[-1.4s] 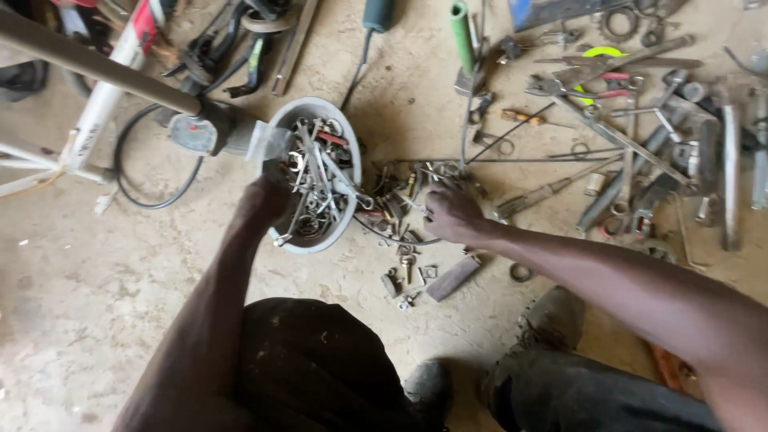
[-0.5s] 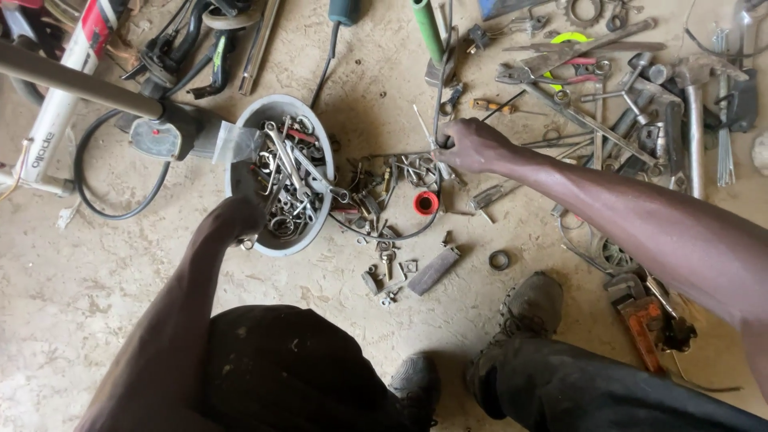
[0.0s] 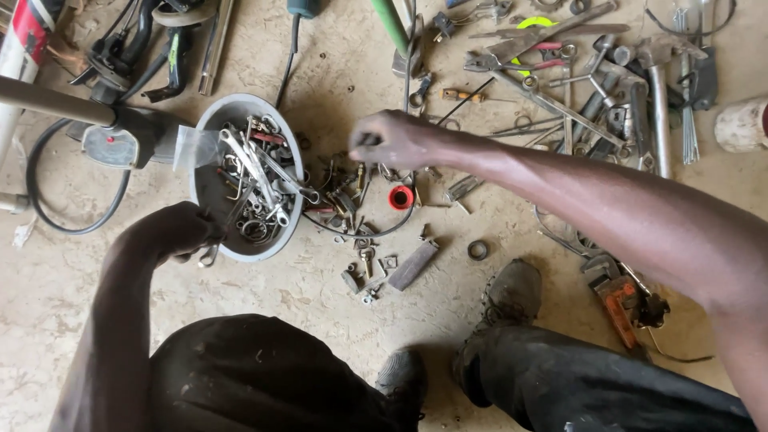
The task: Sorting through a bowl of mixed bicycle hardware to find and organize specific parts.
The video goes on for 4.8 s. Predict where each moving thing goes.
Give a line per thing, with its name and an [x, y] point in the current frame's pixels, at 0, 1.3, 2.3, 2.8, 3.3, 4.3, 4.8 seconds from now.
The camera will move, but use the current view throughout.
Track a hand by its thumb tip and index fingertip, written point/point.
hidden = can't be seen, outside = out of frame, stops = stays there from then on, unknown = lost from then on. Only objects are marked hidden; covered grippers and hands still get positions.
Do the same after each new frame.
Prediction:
silver combination wrench: [222, 234] [251, 202] [209, 226] stops
red plastic cap: [401, 197] [401, 197] [401, 197] [401, 197] [401, 197] [403, 179] [396, 182]
left hand: [215, 233]/[214, 247] [262, 186]/[260, 187] [199, 150]/[202, 146] [193, 154]/[194, 151] [197, 155]/[201, 154] [194, 156]/[197, 176] [205, 169]/[209, 160]
right hand: [354, 155]/[356, 157] [411, 182]/[414, 177] [363, 201]/[363, 198] [357, 187]/[365, 185] [306, 166]/[310, 160] [360, 202]/[334, 218] [354, 202]/[350, 195]

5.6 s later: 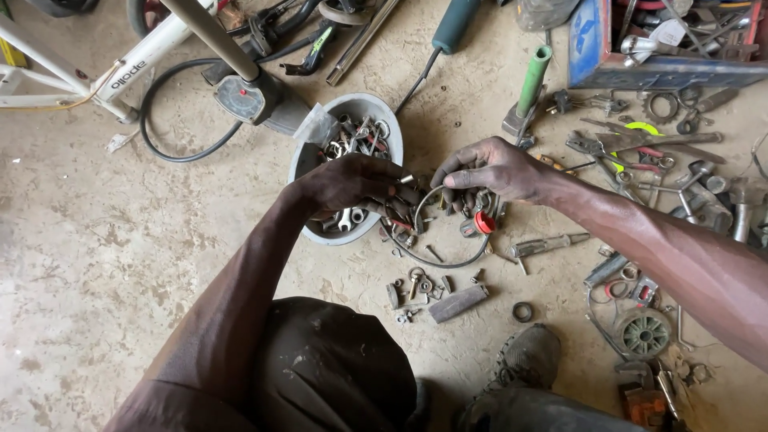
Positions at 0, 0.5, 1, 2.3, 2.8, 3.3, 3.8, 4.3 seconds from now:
curved metal brake noodle with silver end cap: [402, 181] [409, 181] [410, 179] [407, 171] [437, 166] [459, 177] [456, 153] [509, 110]
left hand: [392, 192]/[409, 178] [403, 197]/[415, 178] [403, 196]/[414, 176] [410, 188]/[430, 176] [432, 177]/[453, 162] [448, 193]/[469, 177] [444, 179]/[451, 164] [478, 159]/[476, 157]
right hand: [445, 184]/[434, 182] [439, 176]/[426, 177] [443, 170]/[425, 172] [458, 227]/[447, 236] [442, 172]/[437, 154] [461, 177]/[458, 169] [458, 156]/[459, 143] [522, 89]/[527, 90]

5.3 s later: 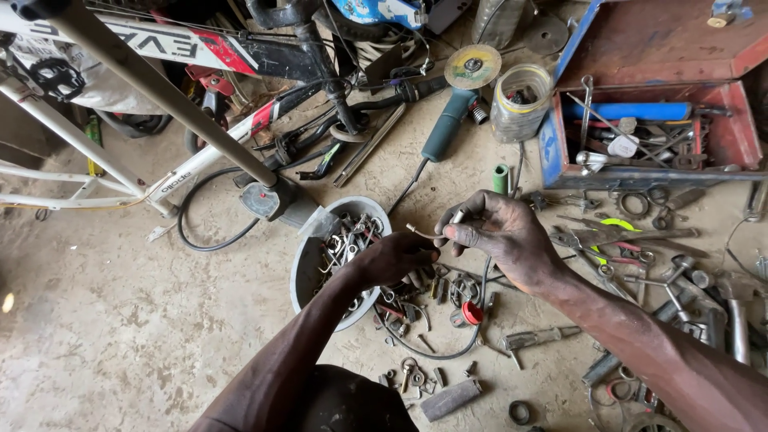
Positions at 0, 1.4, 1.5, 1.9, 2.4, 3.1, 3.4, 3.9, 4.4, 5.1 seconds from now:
curved metal brake noodle with silver end cap: [439, 234] [418, 240] [423, 232] [434, 238] [437, 238] [563, 354] [578, 335] [542, 307] [524, 300] [489, 303]
flat metal file: hidden hidden hidden hidden hidden hidden hidden hidden [637, 257] [589, 339]
left hand: [430, 254]/[433, 248] [421, 272]/[427, 261] [417, 270]/[427, 262] [416, 250]/[433, 248] [423, 238]/[430, 263] [576, 298]/[548, 336] [567, 292]/[540, 328] [542, 282]/[543, 302] [509, 267]/[510, 269] [486, 280]/[485, 286]
right hand: [448, 230]/[455, 223] [428, 240]/[436, 226] [437, 228]/[445, 217] [447, 236]/[454, 234] [449, 250]/[442, 251] [574, 403]/[610, 409] [578, 386]/[612, 388] [604, 319]/[578, 265] [636, 242]/[634, 221] [587, 272]/[576, 263]

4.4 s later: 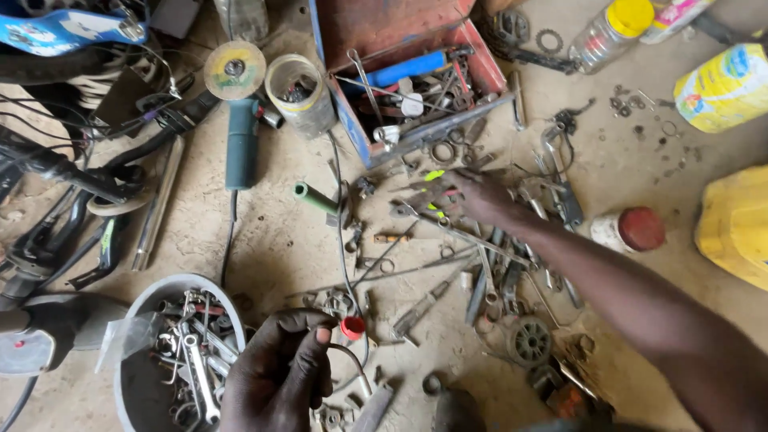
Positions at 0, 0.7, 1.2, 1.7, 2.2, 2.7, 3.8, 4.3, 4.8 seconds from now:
curved metal brake noodle with silver end cap: [353, 358] [330, 365] [288, 360] [298, 361] [276, 397] [278, 393] hidden hidden hidden
dark metal brake arm: hidden hidden hidden [429, 189] [429, 189] [427, 189] [246, 407] outside outside
neon yellow curved plastic piece: [432, 182] [432, 182] [432, 182] [447, 235] [419, 312] stops
flat metal file: [462, 198] [459, 283] [464, 291] stops
rusty tapered file: hidden [450, 184] [462, 181] [473, 191] [465, 166] hidden [351, 301] stops
left hand: [323, 331]/[329, 327] [315, 345]/[321, 346] [252, 364]/[259, 367] [269, 373]/[272, 372] [256, 378]/[261, 377] [257, 373]/[265, 376] [273, 415]/[286, 374] outside/[300, 422] outside/[253, 395]
right hand: [451, 196]/[441, 180] [425, 242]/[415, 237] [422, 185]/[419, 175] [441, 233]/[438, 236] [427, 194]/[428, 185] [427, 199]/[426, 189] [331, 289]/[314, 269] [294, 336]/[282, 329] [280, 400]/[283, 386]

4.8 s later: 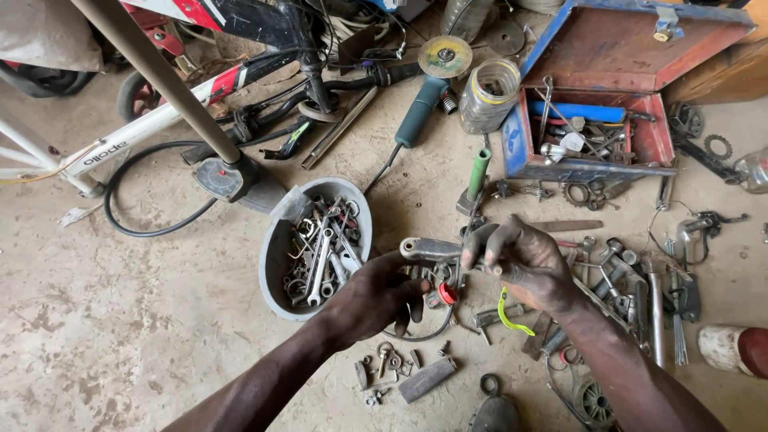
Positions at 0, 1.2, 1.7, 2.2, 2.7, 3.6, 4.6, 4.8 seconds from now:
dark metal brake arm: [438, 250] [452, 254] [448, 248] [445, 253] [465, 274] [455, 271] [458, 277] [461, 278]
left hand: [424, 285]/[432, 267] [418, 255]/[417, 256] [416, 253]/[415, 262] [416, 263]/[417, 284] [416, 304]/[421, 301] [441, 285]/[446, 280] [440, 289]/[446, 290] [440, 294]/[447, 293]
right hand: [489, 263]/[488, 258] [494, 255]/[478, 241] [493, 260]/[475, 256] [485, 270]/[473, 263] [481, 260]/[476, 249] [453, 282]/[456, 268] [449, 293]/[449, 268] [450, 294]/[452, 271]

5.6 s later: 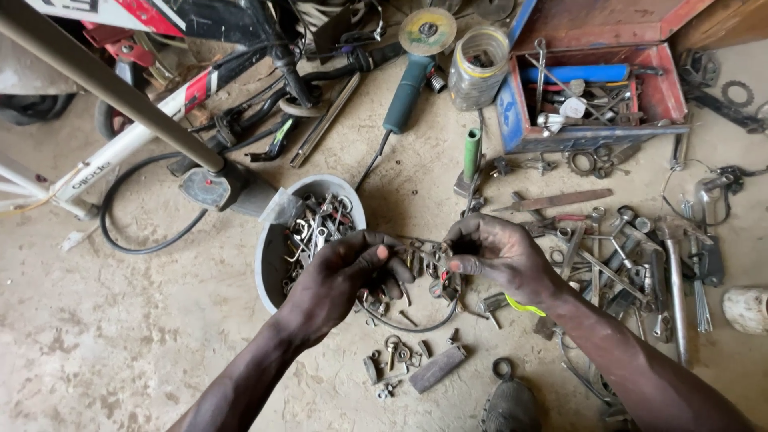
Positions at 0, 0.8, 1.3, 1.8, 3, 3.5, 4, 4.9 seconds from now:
curved metal brake noodle with silver end cap: [402, 248] [409, 221] [406, 225] [386, 231] [397, 234] [401, 241] [398, 241] [383, 253]
dark metal brake arm: [449, 260] [434, 306] [434, 306] [433, 273] [429, 267] [427, 276] [427, 302] [436, 301]
left hand: [388, 250]/[405, 249] [403, 243]/[409, 241] [398, 246]/[400, 244] [401, 252]/[400, 247] [410, 263]/[397, 259] [410, 270]/[399, 266] [409, 268]/[399, 264] [414, 274]/[408, 275]
right hand: [452, 266]/[449, 240] [430, 281]/[422, 262] [431, 284]/[418, 264] [434, 275]/[429, 244] [423, 278]/[435, 234] [423, 284]/[427, 238] [425, 282]/[418, 255] [431, 275]/[427, 255]

